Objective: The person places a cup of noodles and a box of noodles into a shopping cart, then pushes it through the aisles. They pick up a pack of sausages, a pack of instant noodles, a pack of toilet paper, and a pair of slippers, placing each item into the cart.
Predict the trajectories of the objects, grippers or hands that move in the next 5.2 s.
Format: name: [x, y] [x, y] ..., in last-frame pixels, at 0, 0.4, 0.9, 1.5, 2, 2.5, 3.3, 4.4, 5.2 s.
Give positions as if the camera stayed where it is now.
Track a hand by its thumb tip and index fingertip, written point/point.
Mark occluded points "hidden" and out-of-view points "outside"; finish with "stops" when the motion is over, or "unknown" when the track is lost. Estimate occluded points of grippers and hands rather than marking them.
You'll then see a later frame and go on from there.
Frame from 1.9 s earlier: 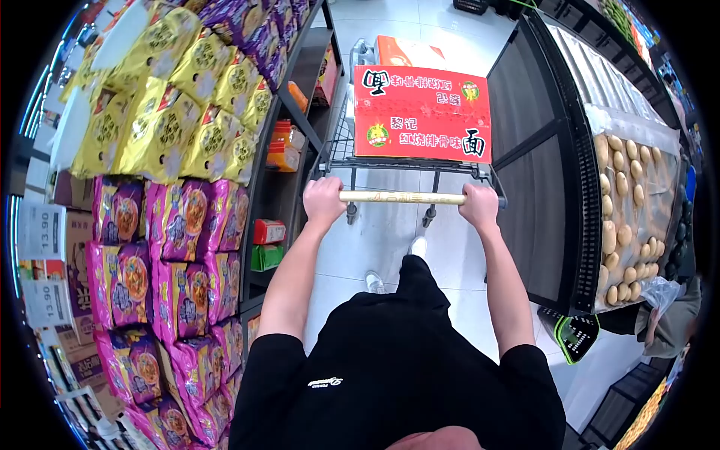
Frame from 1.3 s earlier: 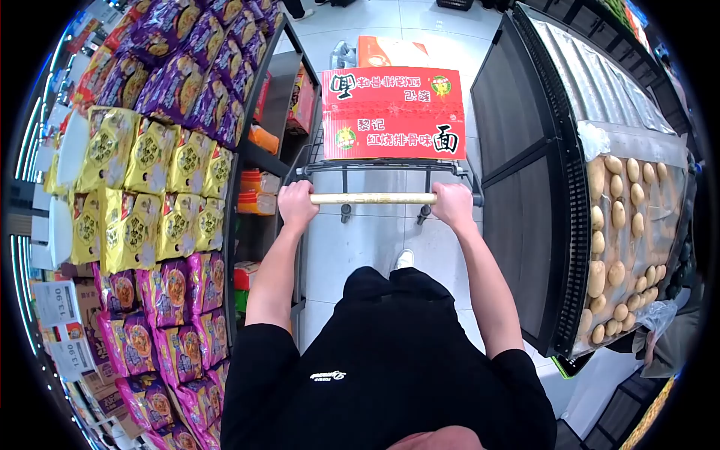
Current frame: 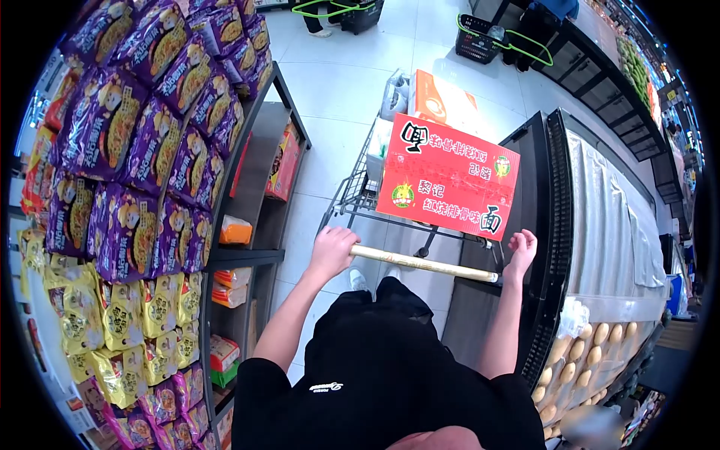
metal shopping cart: [425, 197] [438, 172] [435, 154] stops
red box of noodles: [449, 178] [457, 160] [464, 138] [433, 61] [303, 100] [281, 163] [262, 166] [262, 162] [249, 163]
left hand: [351, 249]/[354, 244] [385, 216]/[380, 198] [420, 105]/[416, 107] [371, 67]/[362, 67] [267, 139]/[262, 141] [271, 196]/[267, 199] [249, 197]/[243, 201] [242, 200]/[246, 202] [351, 153]/[352, 149]
right hand: [520, 233]/[522, 230] [532, 163]/[520, 163] [528, 136]/[513, 136] [518, 56]/[507, 54] [336, 57]/[335, 47] [296, 127]/[292, 119] [268, 133]/[262, 123] [255, 130]/[248, 125] [486, 95]/[486, 92]

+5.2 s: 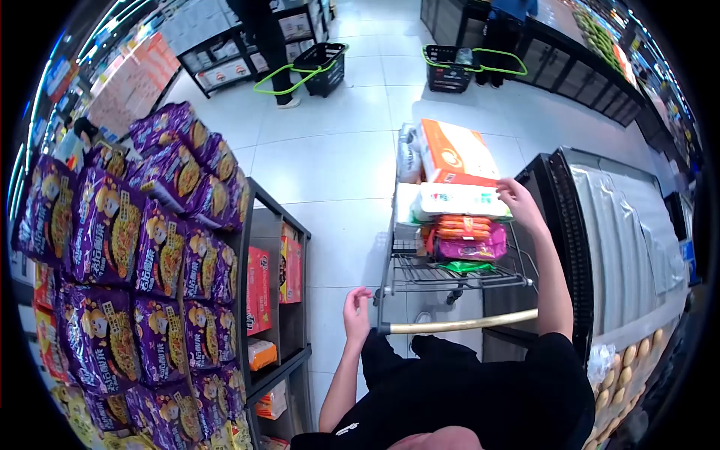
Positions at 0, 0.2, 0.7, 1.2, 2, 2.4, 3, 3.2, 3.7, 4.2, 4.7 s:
metal shopping cart: [450, 247] [450, 247] [440, 245] [438, 229] [421, 235] [413, 266] [407, 284] [399, 282] [389, 289] stops
red-orange pack of sausages: [464, 227] [464, 227] [464, 227] [464, 227] [464, 227] [464, 227] [464, 227] [464, 227] [395, 259] [417, 270] [464, 286]
left hand: [364, 296]/[365, 288] [405, 302]/[403, 287] [376, 304]/[371, 281] [427, 307]/[425, 304] [375, 301]/[374, 310] [361, 322]/[358, 330] [371, 354]/[373, 362] [375, 359]/[374, 368] [375, 366]/[373, 365] [370, 354]/[366, 353] [380, 349]/[379, 348]
right hand: [501, 193]/[498, 185] [544, 265]/[547, 258] [530, 285]/[534, 273] [529, 268]/[536, 255] [474, 321]/[478, 308] [466, 342]/[469, 332] [474, 326]/[471, 316] [437, 293]/[432, 274] [407, 279]/[398, 254] [413, 298]/[419, 271] [461, 311]/[449, 292]

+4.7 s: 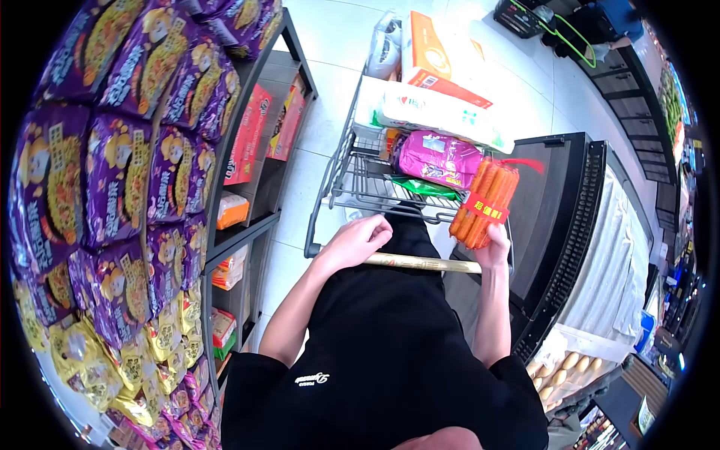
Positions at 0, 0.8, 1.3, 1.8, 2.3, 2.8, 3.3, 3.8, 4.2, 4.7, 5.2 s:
metal shopping cart: [416, 174] [446, 171] stops
red-orange pack of sausages: [484, 202] [510, 167] [522, 169] [529, 182] [545, 182] [557, 197] [519, 180] [466, 158] [448, 165] hidden hidden
pink instant noodle multipack: [439, 159] [439, 167] [438, 164] [436, 165] [441, 166] [451, 164] [424, 133] [385, 119] [407, 143] [412, 174] [407, 162]
left hand: [389, 234]/[386, 233] [442, 170]/[446, 151] [443, 164]/[442, 153] [442, 158]/[437, 151] [447, 154]/[438, 151] [473, 155]/[462, 150] [468, 112]/[449, 126] [409, 89]/[417, 105] [439, 133]/[443, 150] [447, 251]/[416, 265] [375, 354]/[275, 322]
right hand: [494, 225]/[480, 200] [491, 208]/[502, 188] [494, 209]/[508, 189] [497, 215]/[512, 198] [497, 210]/[520, 197] [500, 206]/[523, 201] [476, 194]/[482, 170] [443, 173]/[446, 146] [436, 168]/[435, 158] [456, 181]/[413, 169] [408, 197]/[359, 200]

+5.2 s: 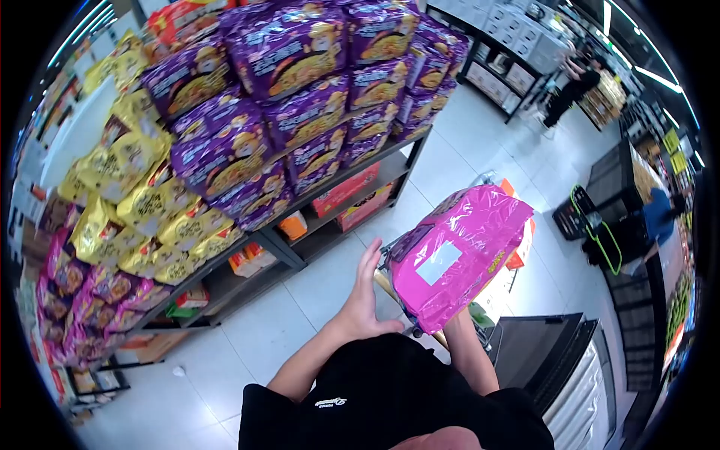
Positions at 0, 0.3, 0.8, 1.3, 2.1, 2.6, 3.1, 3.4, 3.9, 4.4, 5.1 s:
pink instant noodle multipack: [459, 256] [423, 273] [266, 331] [144, 335] [76, 313] [66, 292] [68, 305] [57, 306] [56, 294] stops
left hand: [407, 329]/[377, 248] [409, 361]/[381, 300] [297, 366]/[277, 348] [168, 368]/[154, 353] [92, 342]/[83, 335] [68, 310]/[64, 300] [72, 326]/[68, 317] [63, 326]/[60, 318] [68, 314]/[61, 300] [61, 310]/[55, 294] [71, 310]/[60, 298]
right hand: [463, 258]/[436, 244] [458, 277]/[430, 259] [340, 340]/[348, 272] [195, 334]/[179, 301] [103, 319]/[100, 301] [96, 296]/[92, 273] [99, 309]/[95, 281] [84, 311]/[78, 285] [77, 300]/[76, 278] [74, 292]/[70, 271] [79, 296]/[75, 275]

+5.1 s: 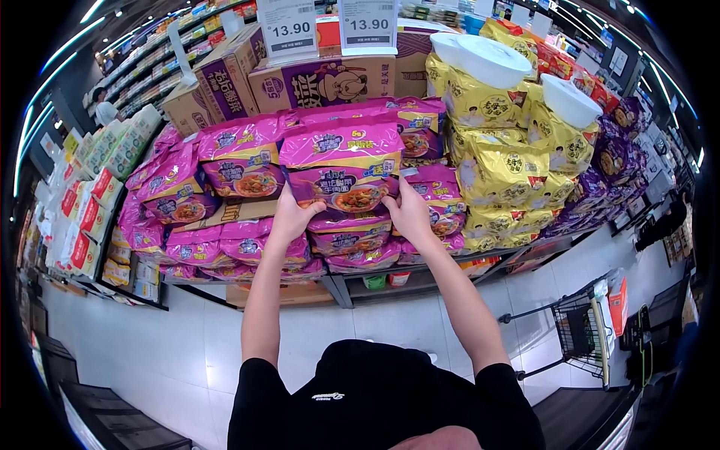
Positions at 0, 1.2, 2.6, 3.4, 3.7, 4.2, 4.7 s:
metal shopping cart: [585, 332] [585, 332] [582, 324] [587, 318] [593, 307] [598, 296] [601, 281]
left hand: [325, 203]/[303, 174] [474, 318]/[475, 316] [592, 323]/[595, 313] [602, 327]/[599, 319] [610, 326]/[607, 319] [622, 320]/[619, 313] [633, 304]/[628, 300]
right hand: [384, 199]/[396, 171] [457, 373]/[457, 374] [613, 358]/[610, 360] [619, 356]/[616, 360] [627, 346]/[625, 350] [635, 330]/[633, 332] [641, 309]/[639, 311]

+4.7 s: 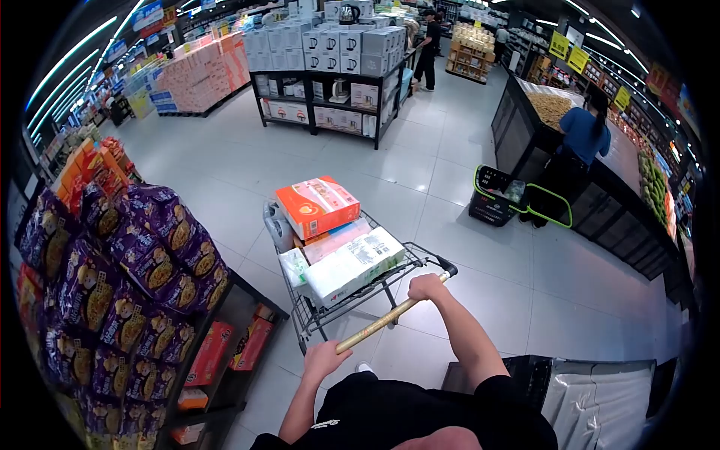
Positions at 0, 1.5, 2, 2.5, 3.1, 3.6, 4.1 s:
metal shopping cart: [347, 270] [304, 134] [273, 122] [258, 116] [245, 115] [227, 119] [201, 124]
left hand: [351, 353]/[340, 351] [307, 200]/[301, 205] [279, 179]/[274, 182] [268, 166]/[264, 169] [253, 158]/[250, 161] [230, 161]/[227, 162] [205, 161]/[203, 161]
right hand: [414, 295]/[418, 295] [350, 161]/[350, 162] [316, 144]/[316, 144] [300, 134]/[299, 135] [278, 128]/[277, 129] [257, 132]/[257, 132] [234, 133]/[233, 133]

